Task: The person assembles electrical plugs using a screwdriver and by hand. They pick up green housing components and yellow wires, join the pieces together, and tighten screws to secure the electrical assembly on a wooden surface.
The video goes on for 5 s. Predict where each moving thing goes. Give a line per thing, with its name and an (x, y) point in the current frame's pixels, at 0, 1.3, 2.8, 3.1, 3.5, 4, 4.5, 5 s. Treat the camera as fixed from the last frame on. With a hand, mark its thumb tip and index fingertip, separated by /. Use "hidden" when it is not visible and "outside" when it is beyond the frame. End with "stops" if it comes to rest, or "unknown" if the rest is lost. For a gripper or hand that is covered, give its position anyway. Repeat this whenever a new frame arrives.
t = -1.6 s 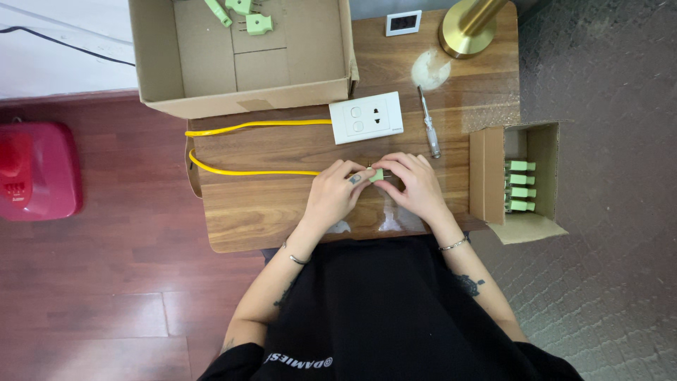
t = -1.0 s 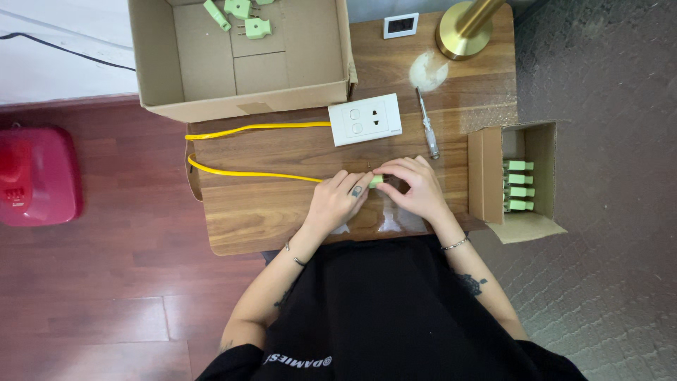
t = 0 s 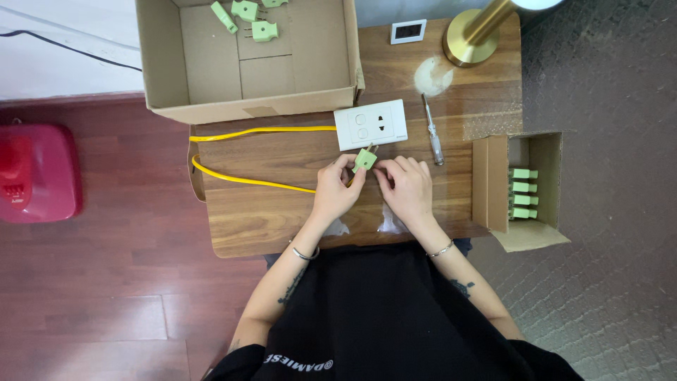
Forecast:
clear-handled screwdriver: (432, 129) (432, 129) (432, 129) (432, 129) (432, 129) (441, 149) (401, 190) (395, 188)
right hand: (376, 172)/(378, 170) (373, 170)/(376, 168) (372, 162)/(375, 164) (399, 149)/(398, 147) (430, 145)/(444, 143) (447, 158)/(454, 155) (406, 195)/(407, 193) (403, 199)/(402, 196)

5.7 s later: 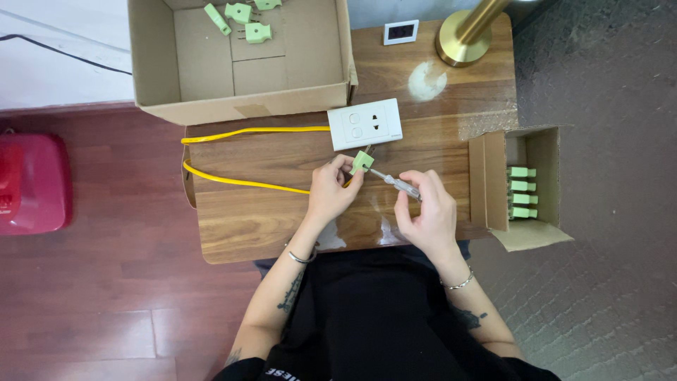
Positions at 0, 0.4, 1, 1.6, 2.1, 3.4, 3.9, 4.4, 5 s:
right hand: (399, 191)/(400, 176) (398, 186)/(402, 168) (402, 180)/(401, 168) (402, 182)/(399, 169) (404, 183)/(399, 171) (404, 183)/(406, 172) (402, 191)/(405, 181) (400, 184)/(413, 187) (398, 192)/(403, 187)

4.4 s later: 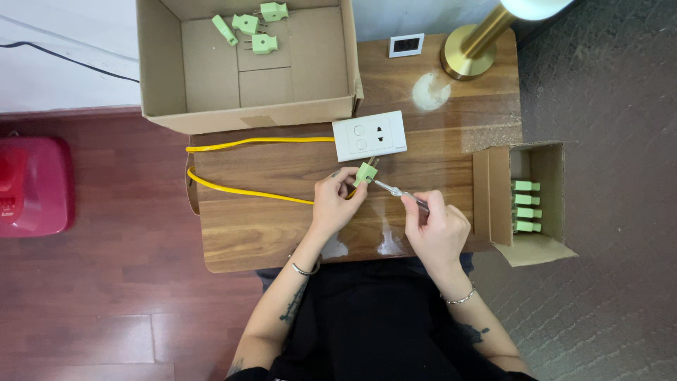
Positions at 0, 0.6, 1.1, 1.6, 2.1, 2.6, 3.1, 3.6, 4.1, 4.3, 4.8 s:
clear-handled screwdriver: (400, 194) (398, 196) (401, 192) (402, 194) (400, 197) (399, 197) (398, 199) (398, 196) (427, 184) (433, 167) (431, 146)
right hand: (404, 199)/(417, 202) (402, 207)/(407, 202) (404, 197)/(418, 199) (410, 206)/(411, 199) (409, 208)/(408, 202) (406, 208)/(408, 202) (402, 207)/(408, 204) (403, 205)/(409, 202) (433, 194)/(438, 191) (437, 177)/(446, 176) (430, 163)/(439, 164)

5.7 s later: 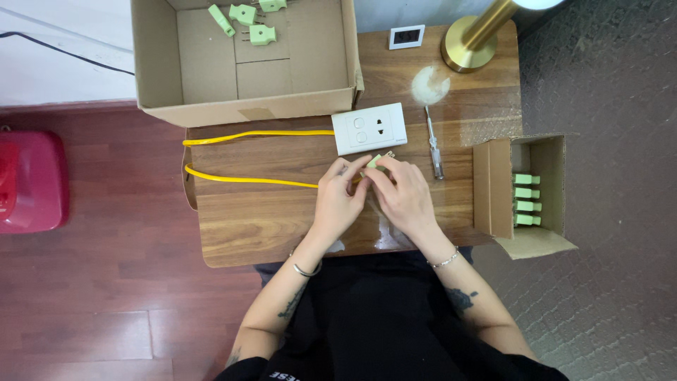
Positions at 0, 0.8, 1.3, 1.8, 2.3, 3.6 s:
green two-pin plug: (376, 163) (392, 118) (386, 121) stops
yellow cable: (219, 179) (230, 147) (229, 145) stops
left hand: (367, 179)/(370, 157) (359, 166)/(357, 151) (361, 149)/(346, 124) (361, 145)/(358, 116) (360, 145)/(358, 117) (361, 130)/(345, 109)
right hand: (376, 175)/(369, 170) (382, 120)/(387, 112) (379, 125)/(385, 113) stops

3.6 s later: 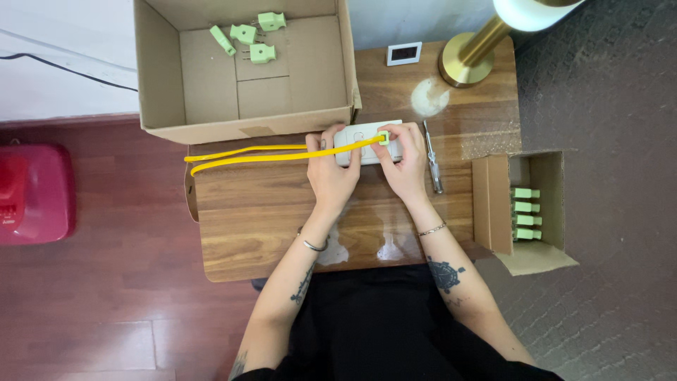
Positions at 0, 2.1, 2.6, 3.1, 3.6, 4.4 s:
left hand: (359, 147)/(344, 127) (378, 165)/(350, 130) (377, 165)/(351, 134) (374, 166)/(353, 138) (375, 164)/(359, 136) (375, 162)/(359, 134)

